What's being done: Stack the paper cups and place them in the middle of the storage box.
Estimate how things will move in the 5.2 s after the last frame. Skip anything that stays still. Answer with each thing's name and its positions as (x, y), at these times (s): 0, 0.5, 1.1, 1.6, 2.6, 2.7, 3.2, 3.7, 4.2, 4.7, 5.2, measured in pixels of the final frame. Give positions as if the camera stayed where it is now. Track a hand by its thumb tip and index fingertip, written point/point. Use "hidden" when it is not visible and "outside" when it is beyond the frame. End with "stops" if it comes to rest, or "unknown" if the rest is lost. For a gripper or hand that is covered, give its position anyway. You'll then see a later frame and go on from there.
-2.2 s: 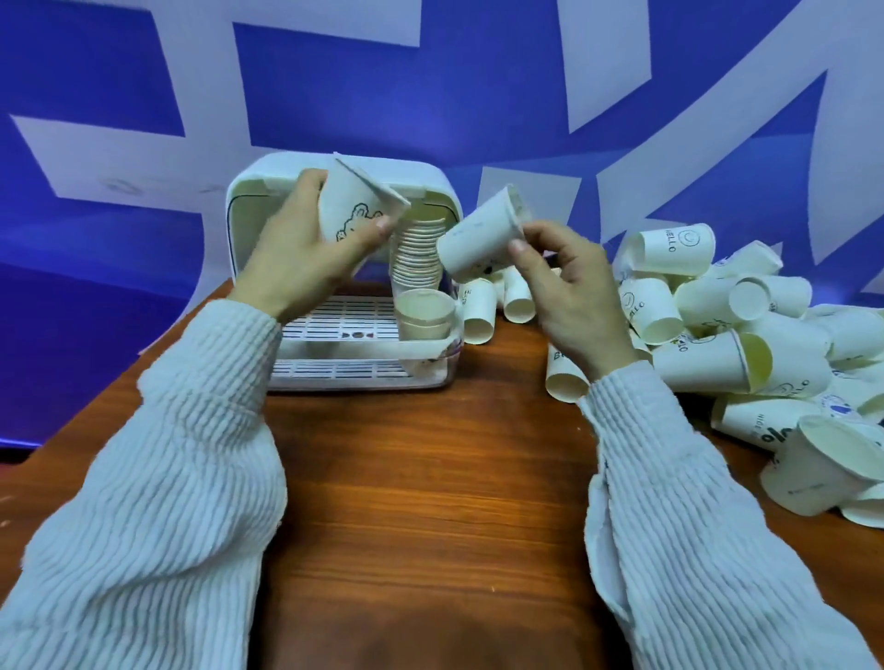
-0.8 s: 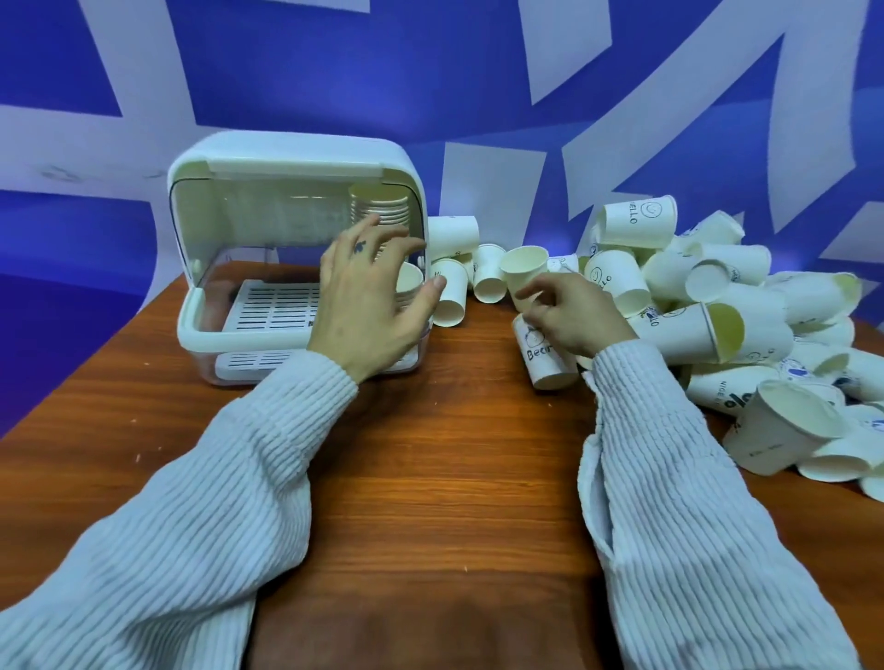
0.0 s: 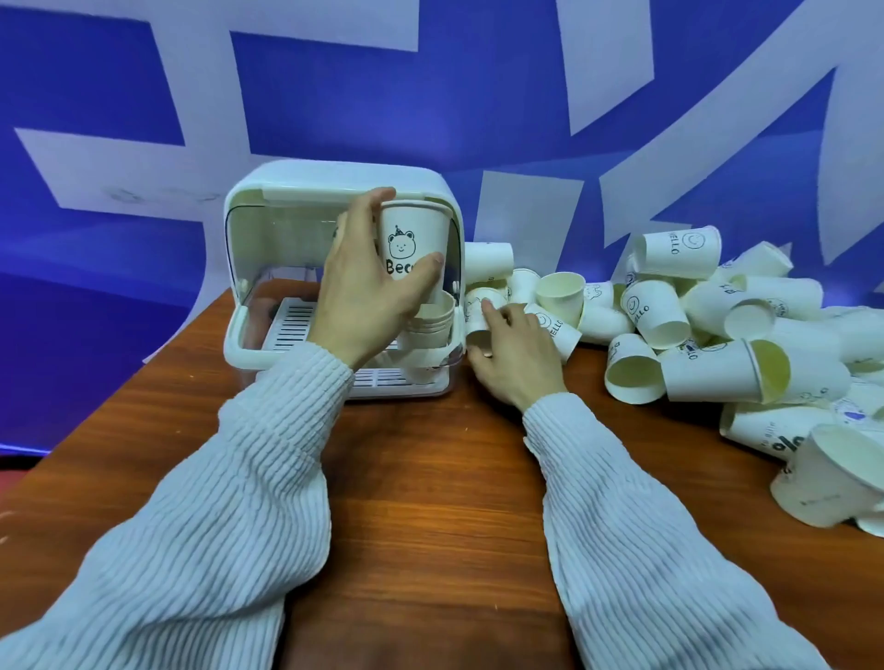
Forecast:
paper cup with bear print: (413, 249) (395, 240) (340, 203) (394, 247) hidden hidden hidden hidden hidden hidden hidden
white printed paper cup: (482, 315) (495, 357) (419, 288) (422, 309) hidden hidden hidden hidden hidden hidden hidden
HELLO smiley paper cup: (552, 333) hidden hidden (498, 356) (418, 245) (387, 228) (384, 236) (361, 227) (411, 262) (423, 294) (423, 294)
white paper cup: hidden hidden hidden hidden (491, 340) (491, 340) (514, 266) (415, 294) hidden hidden hidden
left hand: (433, 255)/(391, 194) (422, 245)/(374, 186) (375, 209)/(303, 153) (424, 266)/(380, 213) (447, 276)/(380, 176) (425, 255)/(344, 165) (408, 240)/(347, 185) (389, 238)/(317, 196) (429, 287)/(388, 227) (432, 290)/(406, 257) (440, 296)/(413, 252)
right hand: (473, 348)/(485, 308) (479, 343)/(494, 314) (431, 294)/(437, 298) (486, 297)/(484, 297) (496, 256)/(490, 237) (483, 320)/(486, 272) (540, 230)/(533, 227) (445, 270)/(436, 271) (471, 275)/(452, 281) (495, 304)/(495, 279) (513, 329)/(533, 316)

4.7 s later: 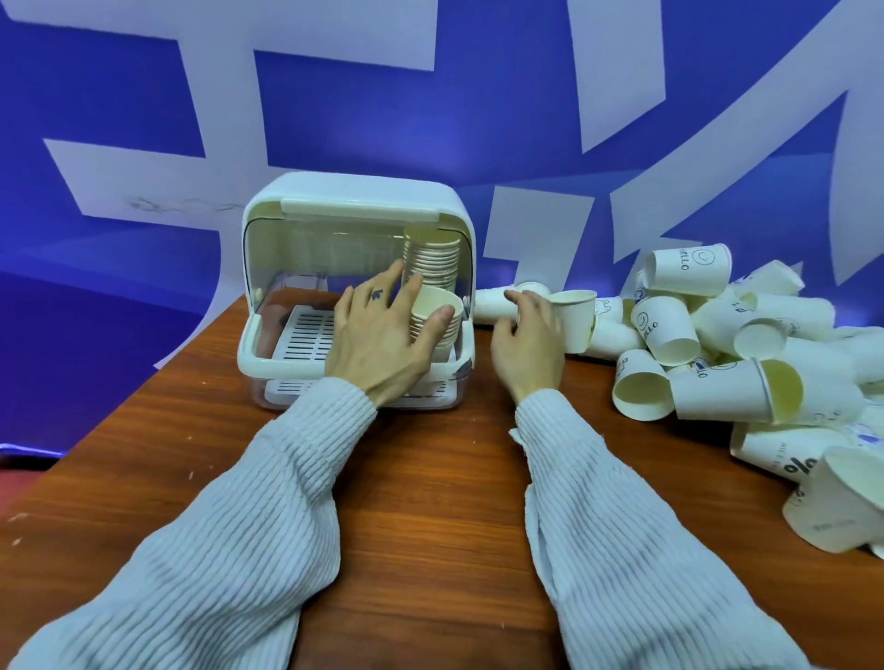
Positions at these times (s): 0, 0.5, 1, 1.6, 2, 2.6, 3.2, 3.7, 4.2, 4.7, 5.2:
HELLO smiley paper cup: (573, 319) (573, 319) (569, 329) (537, 342) (478, 315) (491, 316) (353, 223) (352, 225) (411, 291) (422, 296) hidden
paper cup with bear print: (641, 384) (641, 384) (641, 384) (641, 384) (635, 391) (629, 398) (472, 246) (402, 306) hidden hidden hidden
white printed paper cup: (532, 293) (532, 293) (532, 293) (532, 293) (532, 293) (532, 293) (532, 293) (532, 293) (532, 293) (548, 302) (459, 321)
left hand: (444, 303)/(418, 269) (451, 308)/(425, 265) (453, 310)/(426, 269) (497, 347)/(478, 278) (486, 335)/(454, 236) (502, 336)/(465, 233) (384, 208)/(307, 174) (379, 220)/(322, 193) (428, 286)/(407, 270) (433, 296)/(414, 268) (486, 337)/(470, 253)
right hand: (504, 316)/(505, 292) (522, 342)/(542, 329) (527, 345)/(555, 325) (577, 303)/(569, 297) (554, 299)/(551, 311) (629, 382)/(592, 363) (514, 214)/(511, 225) (432, 293)/(424, 293) (487, 283)/(478, 286) (517, 310)/(515, 295) (523, 291)/(522, 271)

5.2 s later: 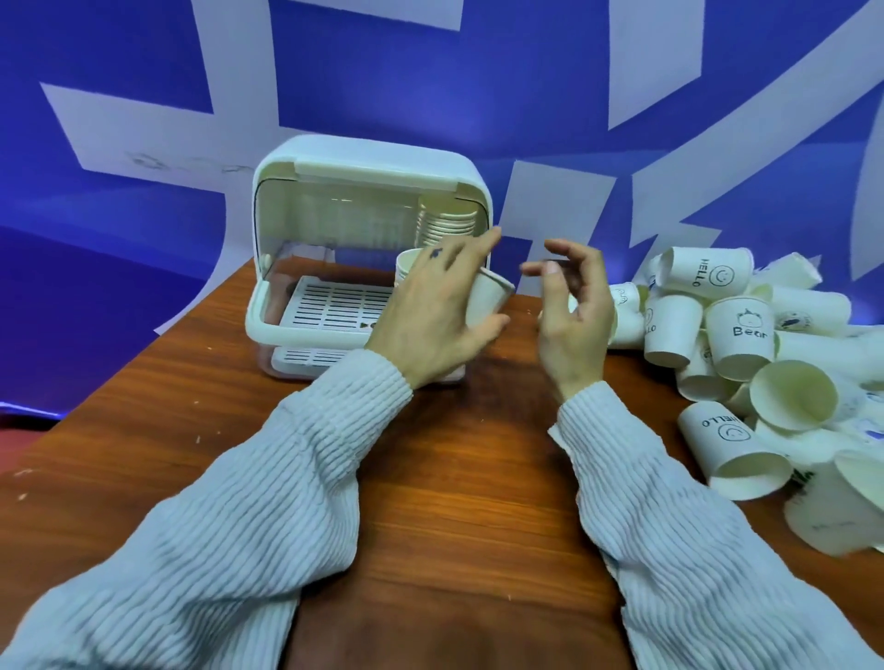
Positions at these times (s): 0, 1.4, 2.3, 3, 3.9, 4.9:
white printed paper cup: (483, 294) (383, 196) (420, 257) stops
HELLO smiley paper cup: (732, 449) (732, 449) (732, 449) (708, 484) (708, 492) (576, 342)
paper cup with blue logo: (838, 503) (838, 503) (838, 503) (838, 503) (858, 501) (651, 339)
left hand: (503, 315)/(491, 227) (409, 174)/(372, 163) (540, 309)/(531, 268) (712, 522)/(740, 403) (740, 556)/(724, 423) (627, 385)/(570, 268)
right hand: (544, 270)/(544, 249) (411, 309)/(427, 290) (506, 348)/(538, 279) (728, 449)/(707, 428) (836, 497)/(832, 459) (662, 365)/(660, 348)

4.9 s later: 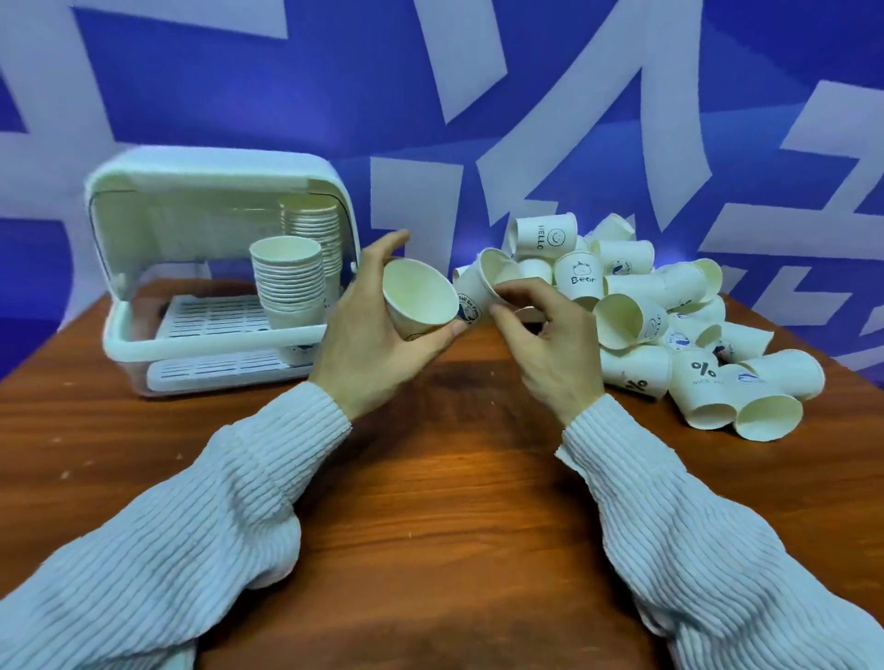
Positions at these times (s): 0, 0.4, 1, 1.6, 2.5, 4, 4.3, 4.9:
HELLO smiley paper cup: (418, 297) (200, 170) (197, 180) (290, 248) (282, 244) (282, 244) (282, 244) hidden
paper cup with blue logo: (482, 286) (305, 182) (277, 247) hidden hidden hidden hidden hidden
paper cup with bear print: (579, 279) (579, 279) (579, 279) (579, 279) (569, 272) (497, 329) (481, 303) (344, 249)
paper cup with percent sign: (635, 370) (635, 370) (635, 370) (635, 370) (635, 370) (613, 324) (557, 301) (415, 270)
left hand: (464, 324)/(403, 235) (268, 165)/(142, 99) (238, 181)/(156, 135) (285, 229)/(272, 221) (509, 314)/(498, 288) (515, 360)/(485, 294) (499, 336)/(461, 265) unknown
right hand: (497, 306)/(491, 292) (336, 208)/(323, 195) (296, 290)/(304, 231) (315, 307)/(326, 261) (551, 295)/(560, 265) (624, 333)/(659, 294) (572, 315)/(593, 290) unknown

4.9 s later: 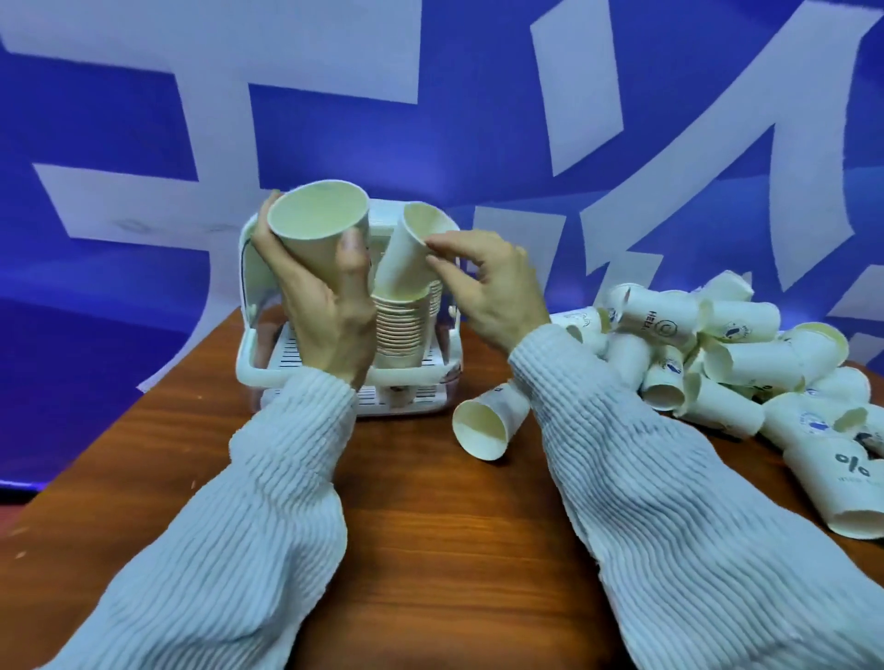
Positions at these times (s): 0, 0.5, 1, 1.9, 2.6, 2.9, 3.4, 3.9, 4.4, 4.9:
paper cup with bear print: (454, 300) (329, 241) (397, 265) (386, 282) (386, 282) (386, 282) hidden hidden hidden hidden
paper cup with percent sign: (526, 329) (408, 295) hidden hidden hidden hidden hidden hidden hidden hidden
white printed paper cup: (490, 419) (490, 419) (490, 419) (485, 393) (521, 401) (515, 400) (431, 294) (326, 251) (313, 238) (384, 229)
paper cup with blue logo: (628, 359) (628, 359) (628, 359) (628, 359) (628, 359) (628, 359) (511, 279) (400, 253) (391, 283) hidden

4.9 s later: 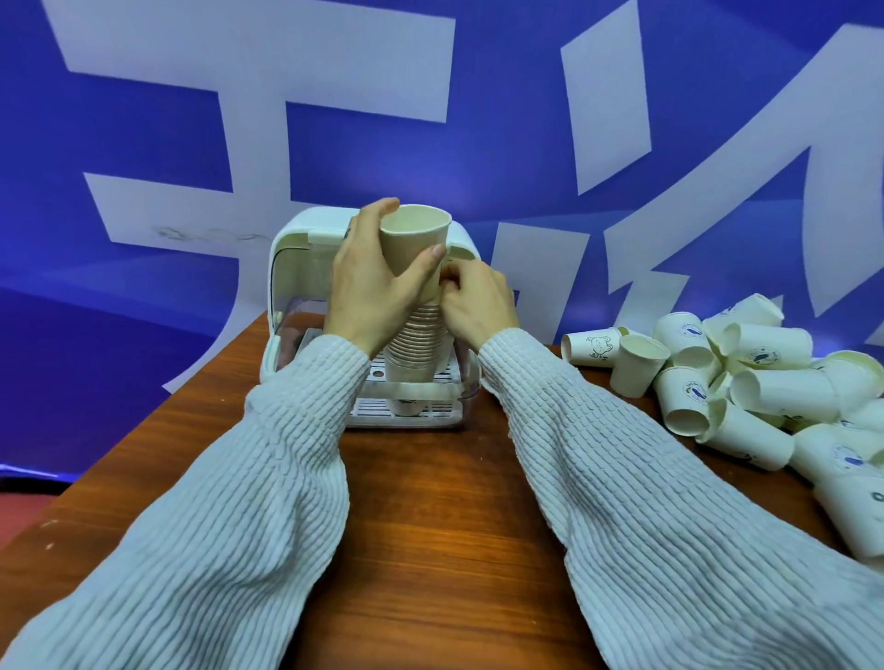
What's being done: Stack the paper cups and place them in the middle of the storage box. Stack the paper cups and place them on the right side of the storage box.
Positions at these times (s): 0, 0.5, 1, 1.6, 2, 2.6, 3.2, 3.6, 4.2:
white printed paper cup: (413, 246) (424, 243) (421, 288) hidden hidden hidden hidden hidden hidden
HELLO smiley paper cup: hidden hidden hidden hidden hidden hidden (509, 371) (546, 398) (582, 407)
paper cup with blue logo: (749, 437) (749, 437) (749, 437) (749, 437) (749, 437) (749, 437) (749, 437) (749, 437) (726, 436)
stack of paper cups: (413, 343) (413, 343) (419, 333) (401, 315) (371, 315) (392, 303) (391, 316) stops
left hand: (438, 243)/(394, 202) (448, 237)/(408, 202) (421, 268)/(404, 267) (419, 331)/(372, 255) (395, 296)/(343, 263) (410, 283)/(375, 252) (519, 408)/(512, 382) (581, 389)/(509, 356) (632, 428)/(568, 356)
right hand: (451, 282)/(434, 286) (448, 280)/(428, 281) (460, 282)/(432, 282) (457, 299)/(431, 299) (445, 323)/(432, 320) (463, 338)/(453, 332) (513, 395)/(543, 390) (600, 401)/(596, 419) (728, 460)/(730, 415)

